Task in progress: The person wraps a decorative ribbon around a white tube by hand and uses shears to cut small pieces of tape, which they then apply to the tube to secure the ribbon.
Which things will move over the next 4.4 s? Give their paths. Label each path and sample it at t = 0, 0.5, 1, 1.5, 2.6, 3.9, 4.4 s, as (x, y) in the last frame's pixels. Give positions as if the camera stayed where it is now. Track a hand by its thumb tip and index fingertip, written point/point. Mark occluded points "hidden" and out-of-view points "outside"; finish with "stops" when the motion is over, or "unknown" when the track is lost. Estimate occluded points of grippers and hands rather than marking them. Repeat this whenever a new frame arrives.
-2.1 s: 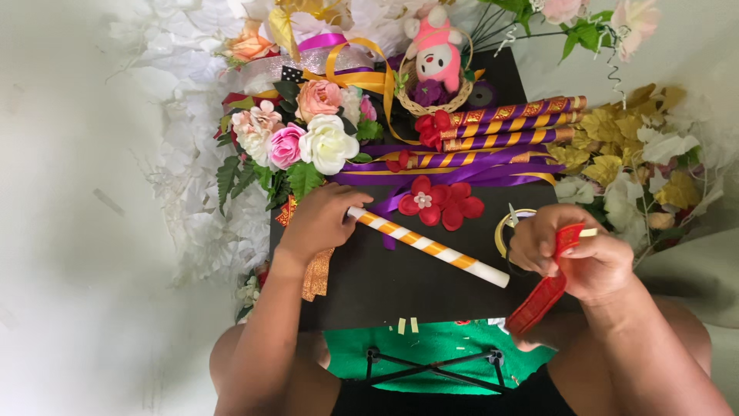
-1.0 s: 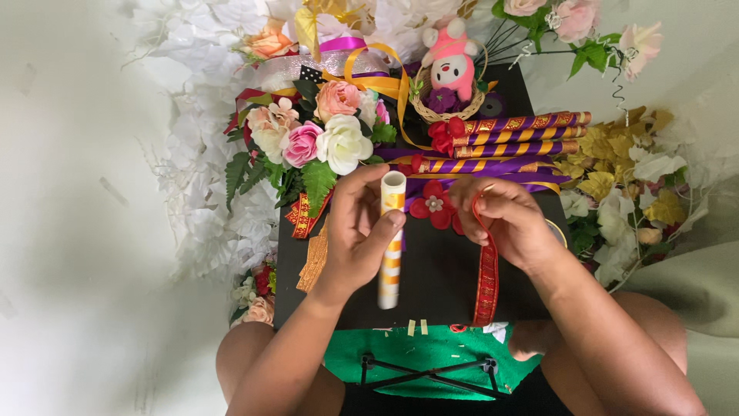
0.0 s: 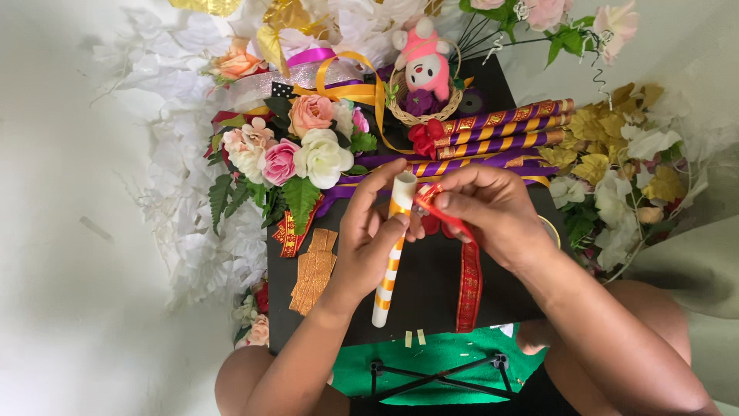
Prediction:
white tube with orange spiral stripes: (393, 250) (392, 251) (392, 260) (393, 261) (397, 266) (394, 269) (403, 248)
red ribbon with gold pattern: (470, 260) (462, 263) (462, 270) (463, 272) (462, 273) (462, 279) (464, 271)
left hand: (407, 218)/(404, 166) (400, 229)/(395, 173) (392, 212)/(393, 177) (387, 207)/(391, 177) (371, 209)/(379, 176) (362, 206)/(379, 188) (403, 228)/(390, 169)
right hand: (438, 203)/(440, 191) (399, 214)/(405, 203) (395, 220)/(400, 211) (397, 219)/(401, 209) (396, 223)/(397, 213) (395, 228)/(396, 215) (400, 215)/(412, 203)

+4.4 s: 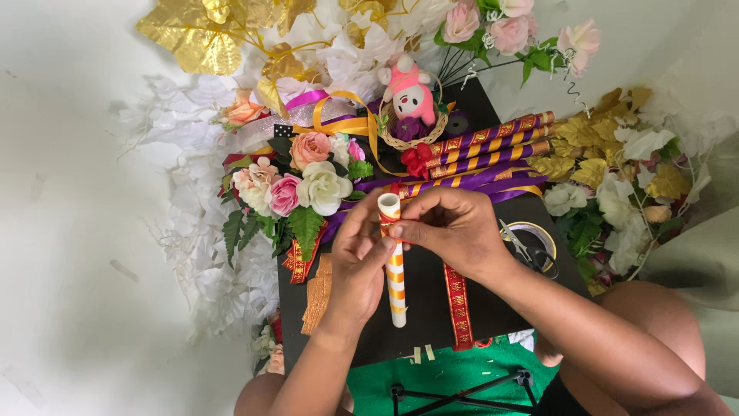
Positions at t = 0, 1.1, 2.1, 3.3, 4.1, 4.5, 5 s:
white tube with orange spiral stripes: (395, 261) (394, 295) (406, 276) stops
left hand: (393, 242)/(379, 190) (396, 273)/(387, 229) (400, 247)/(399, 228) (402, 248)/(400, 220) (402, 250)/(401, 224) (402, 250)/(392, 217) (406, 250)/(392, 216)
right hand: (390, 231)/(399, 219) (385, 250)/(391, 243) (406, 233)/(409, 232) (402, 230)/(413, 228) (405, 228)/(399, 226) (407, 226)/(402, 223) (401, 225)/(410, 227)

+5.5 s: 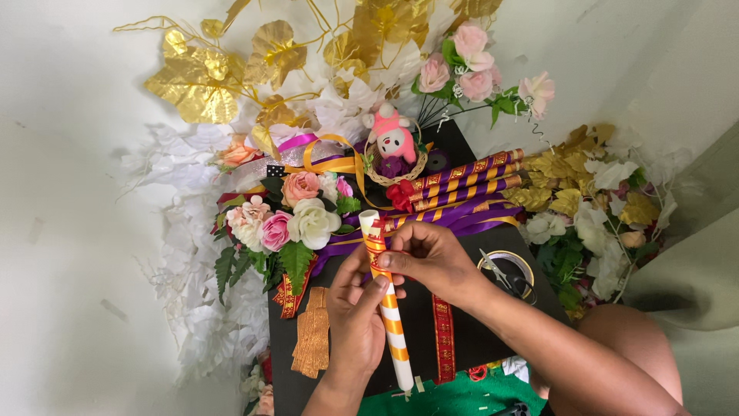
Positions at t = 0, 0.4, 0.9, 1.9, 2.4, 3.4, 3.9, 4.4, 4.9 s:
red ribbon with gold pattern: (441, 309) (440, 310) (436, 310) (432, 305) (430, 306) (374, 263) stops
left hand: (386, 278)/(370, 242) (374, 276)/(374, 253) (372, 282)/(380, 264) (379, 284)/(370, 251) (370, 281)/(372, 254) (371, 273)/(379, 248) (370, 272)/(378, 245) (395, 284)/(385, 251) (380, 276)/(379, 251)
right hand: (381, 261)/(395, 259) (379, 269)/(391, 265) (384, 280)/(392, 276) (383, 272)/(389, 272) (384, 279)/(385, 280) (378, 274)/(387, 277) (377, 269)/(387, 273) (379, 268)/(390, 272) (380, 261)/(385, 268)

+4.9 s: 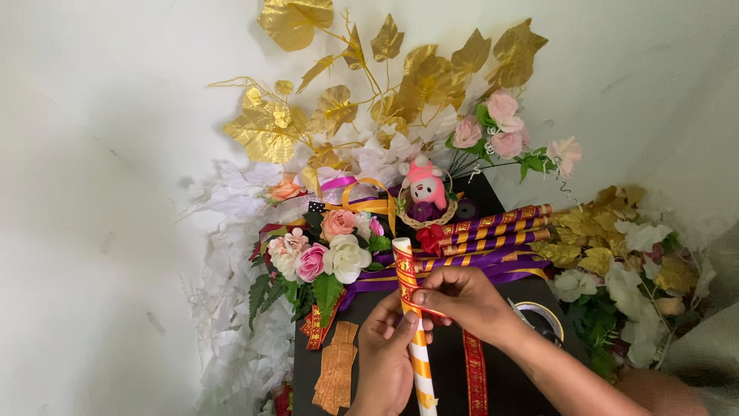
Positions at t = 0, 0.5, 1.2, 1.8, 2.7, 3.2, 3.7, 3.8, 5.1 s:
white tube with orange spiral stripes: (415, 330) (415, 328) (415, 325) (420, 324) (420, 325) (420, 322) (417, 321) (416, 322) (417, 315)
right hand: (414, 296)/(419, 303) (417, 296)/(420, 302) (419, 300)/(423, 306) (424, 304)/(432, 312) (419, 305)/(432, 309) (416, 301)/(428, 308) (422, 304)/(423, 308) (420, 305)/(422, 308) (426, 307)/(428, 306)

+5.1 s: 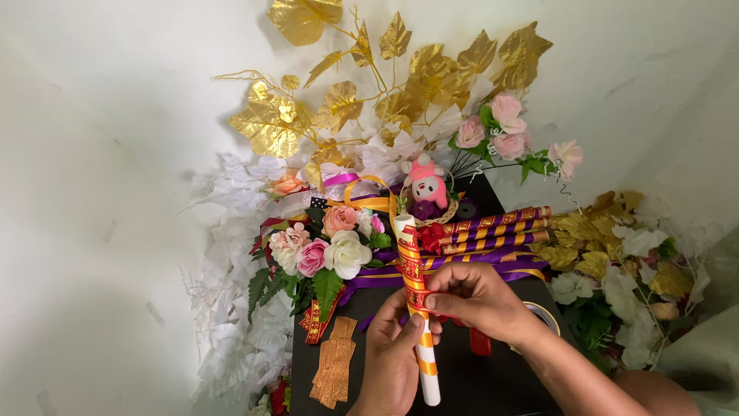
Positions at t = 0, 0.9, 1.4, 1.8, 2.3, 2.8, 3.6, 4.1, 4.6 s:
red ribbon with gold pattern: (416, 291) (421, 289) (418, 284) (418, 284) (413, 280) (414, 278) (412, 278) (412, 273) (415, 270)

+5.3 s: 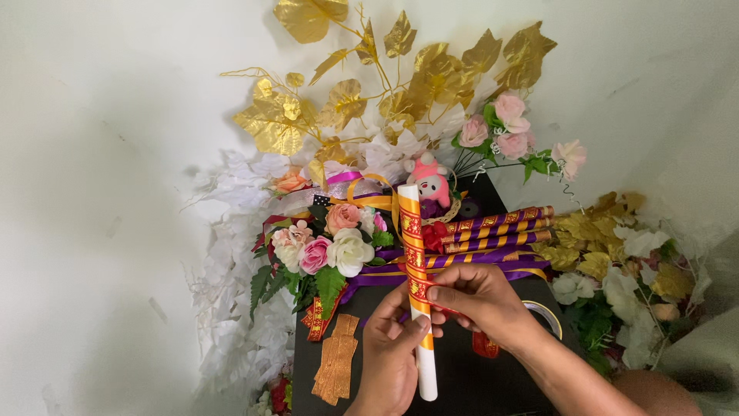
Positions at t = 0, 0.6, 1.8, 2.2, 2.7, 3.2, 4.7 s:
left hand: (428, 316)/(418, 280) (408, 303)/(415, 278) (429, 317)/(419, 280) (421, 313)/(416, 283) (415, 310)/(418, 281) (422, 318)/(414, 287) (426, 319)/(424, 289)
right hand: (430, 292)/(431, 296) (423, 298)/(429, 302) (422, 291)/(434, 299) (423, 295)/(431, 300) (419, 301)/(439, 305) (419, 305)/(434, 306) (425, 309)/(431, 309)

